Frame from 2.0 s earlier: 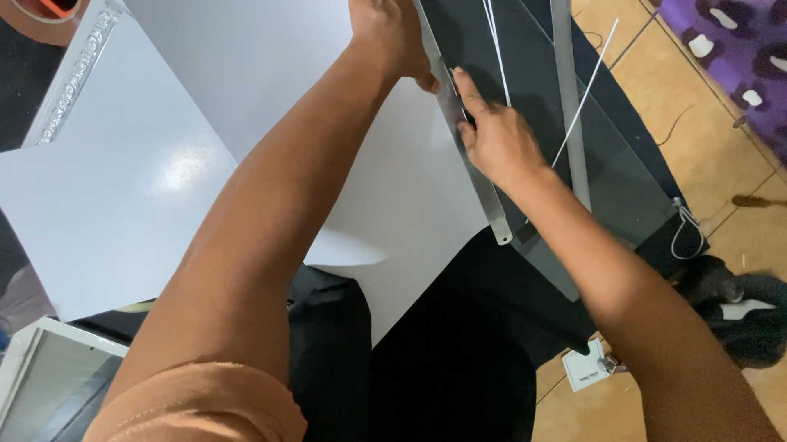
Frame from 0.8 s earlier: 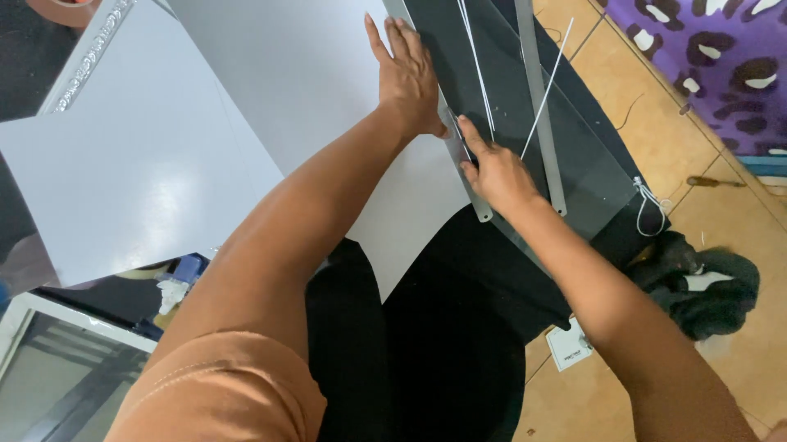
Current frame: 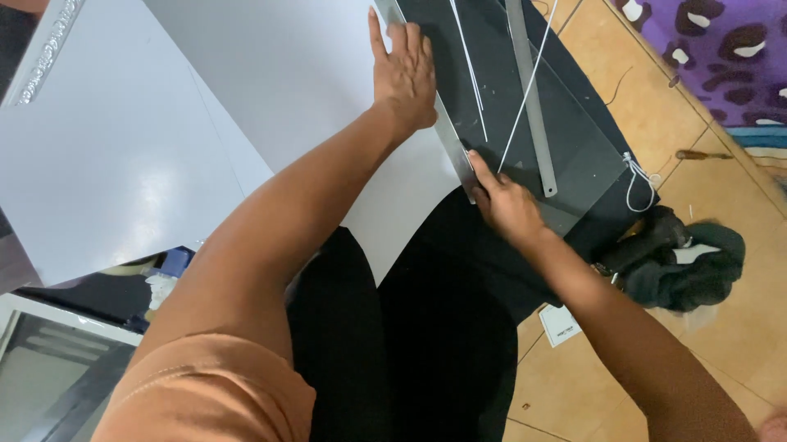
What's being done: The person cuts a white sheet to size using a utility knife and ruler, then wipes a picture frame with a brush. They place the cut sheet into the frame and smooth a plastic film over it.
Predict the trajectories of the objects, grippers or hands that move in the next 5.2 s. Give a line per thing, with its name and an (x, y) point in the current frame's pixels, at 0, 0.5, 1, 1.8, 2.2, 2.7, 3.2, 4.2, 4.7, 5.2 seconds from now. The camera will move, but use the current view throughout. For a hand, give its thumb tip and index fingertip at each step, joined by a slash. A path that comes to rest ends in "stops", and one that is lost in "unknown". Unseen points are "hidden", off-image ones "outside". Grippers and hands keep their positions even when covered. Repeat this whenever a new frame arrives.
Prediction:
large white sheet: (301, 92) (310, 89) (309, 93) (310, 94) (304, 69) (299, 141) outside hidden hidden outside
red utility knife with metal tip: (489, 196) (492, 189) (502, 218) (563, 160) stops
long steel ruler: (433, 98) (431, 92) (436, 102) (425, 80) (407, 44) (387, 26) stops
left hand: (435, 106)/(421, 42) (451, 145)/(418, 74) (449, 144)/(424, 71) (431, 81)/outside (257, 78)/(234, 122) (233, 158)/(235, 170) outside outside (312, 426)/(279, 405) (299, 412)/(302, 395)
right hand: (474, 192)/(471, 152) (485, 190)/(473, 147) (497, 225)/(487, 181) (458, 173)/(475, 155) (442, 164)/(464, 146) (489, 144)/(488, 146) (443, 193)/(416, 174) unknown

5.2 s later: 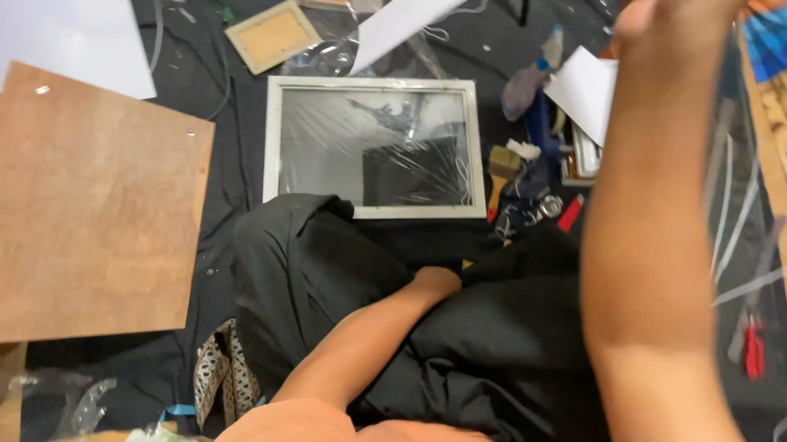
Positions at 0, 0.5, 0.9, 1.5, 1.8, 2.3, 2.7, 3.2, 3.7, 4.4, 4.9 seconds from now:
large white sheet: (412, 22) (392, 81) (461, 87) (375, 36) (400, 53) (428, 132) (408, 134) (394, 156) (402, 125) (420, 129) (604, 120)
left hand: (456, 287)/(450, 288) (493, 270)/(484, 271) (470, 274)/(463, 272) (211, 188)/(277, 164) (242, 130)/(273, 117) (280, 157)/(286, 142) (294, 143)/(300, 135) (291, 159)/(290, 157) (288, 135)/(291, 127) (301, 146)/(306, 118) (309, 116)/(339, 106)
right hand: outside (472, 91)/(473, 90) (486, 114)/(497, 106) (522, 50)/(514, 45) (534, 94)/(548, 102) (551, 140)/(553, 139) (491, 136)/(503, 127) (482, 144)/(494, 124) (507, 112)/(505, 104) (569, 158)/(545, 163) (687, 209)/(688, 187)

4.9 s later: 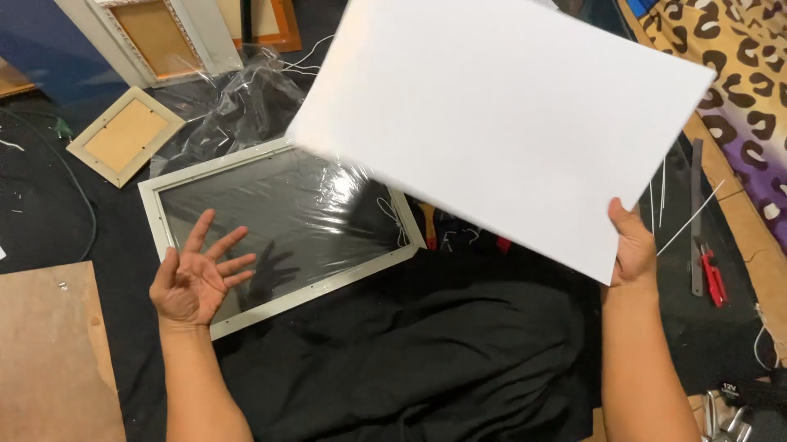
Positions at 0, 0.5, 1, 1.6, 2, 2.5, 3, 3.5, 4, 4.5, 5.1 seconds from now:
large white sheet: (504, 123) (549, 100) (511, 116) stops
paintbrush with red-tipped handle: (428, 221) (428, 221) (428, 221) (433, 201) (426, 170) (397, 203) (197, 273) (189, 290) (167, 270) (136, 195) (193, 193)
left hand: (173, 250)/(214, 212) (218, 245)/(242, 219) (236, 234)/(239, 229) (248, 251)/(217, 238) (132, 255)/(94, 248) (74, 274)/(20, 273) (29, 296)/outside (20, 295)/(9, 294) (10, 287)/(34, 279) (15, 282)/(51, 269) (47, 271)/(69, 260)
right hand: (612, 203)/(605, 173) (585, 166)/(578, 159) (505, 187)/(504, 187) (427, 218)/(444, 201) (439, 176)/(428, 173) (387, 206)/(391, 197) (186, 281)/(195, 279) (191, 285)/(196, 292) (166, 260)/(168, 272) (142, 194)/(149, 205) (193, 185)/(197, 187)

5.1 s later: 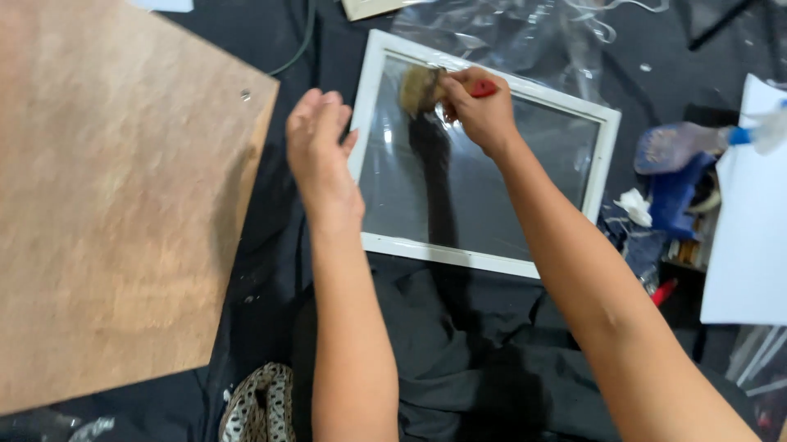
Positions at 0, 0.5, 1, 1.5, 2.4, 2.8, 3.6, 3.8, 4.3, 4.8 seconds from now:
paintbrush with red-tipped handle: (443, 90) (599, 147) (538, 233) (544, 243) (522, 227) (547, 208) (637, 150) (614, 160) (584, 259) (439, 91)
left hand: (329, 101)/(320, 91) (346, 98)/(327, 93) (377, 109)/(364, 100) (370, 121)/(336, 111) (451, 129)/(420, 105) (462, 157)/(423, 130) (456, 146)/(418, 122) (463, 151)/(421, 128) (440, 131)/(385, 104) (307, 112)/(267, 103)
right hand: (448, 80)/(450, 86) (607, 138)/(610, 136) (548, 222)/(540, 219) (555, 235)/(552, 236) (523, 220)/(524, 214) (545, 205)/(550, 202) (631, 141)/(634, 142) (612, 157)/(611, 149) (587, 244)/(583, 256) (435, 90)/(435, 81)

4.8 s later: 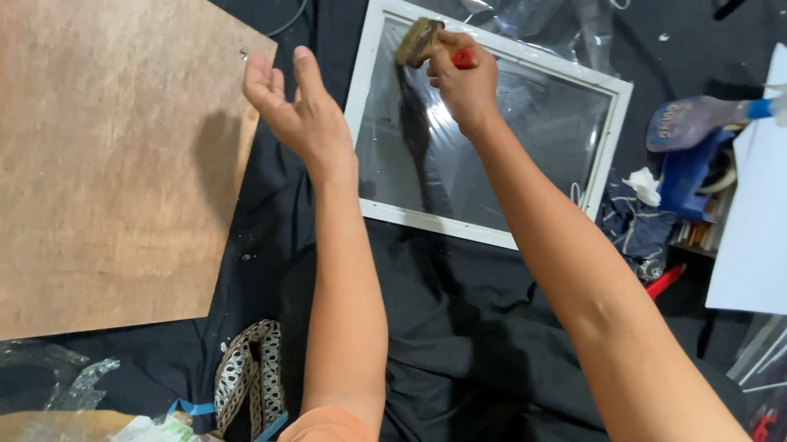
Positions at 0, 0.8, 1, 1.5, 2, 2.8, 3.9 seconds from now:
large white sheet: (756, 203) (756, 203) (756, 203) (756, 203) (786, 198) outside (531, 138)
paintbrush with red-tipped handle: (435, 48) (399, 161) (406, 218) (637, 268) (632, 274) stops
left hand: (295, 60)/(259, 53) (279, 58)/(238, 58) (293, 56)/(260, 57) (380, 74)/(352, 66) (400, 83)/(370, 75) (431, 115)/(395, 97) (398, 112)/(398, 132)
right hand: (434, 51)/(435, 41) (405, 168)/(396, 157) (417, 213)/(403, 204) (621, 235)/(654, 226) outside (773, 277)/(762, 276) (688, 229)/(677, 197)

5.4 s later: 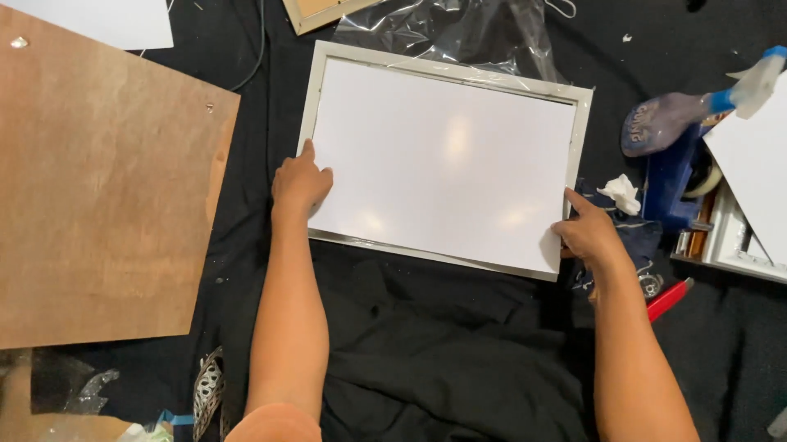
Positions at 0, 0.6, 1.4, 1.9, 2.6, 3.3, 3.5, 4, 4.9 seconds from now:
large white sheet: (443, 166) (444, 158) (443, 162) (443, 160) (434, 150) (441, 157) (440, 158) (439, 159) (429, 157)
left hand: (326, 170)/(307, 148) (367, 214)/(328, 136) (412, 247)/(420, 173) (417, 239)/(422, 174) (398, 216)/(349, 150) (403, 214)/(348, 160) (402, 214)/(348, 160) (400, 197)/(352, 144) (405, 178)/(360, 130)
right hand: (552, 231)/(562, 194) (494, 253)/(516, 196) (456, 249)/(455, 233) (456, 247)/(453, 236) (490, 257)/(486, 225) (483, 252)/(493, 222) (482, 249)/(494, 220) (487, 229)/(519, 194) (496, 132)/(539, 113)

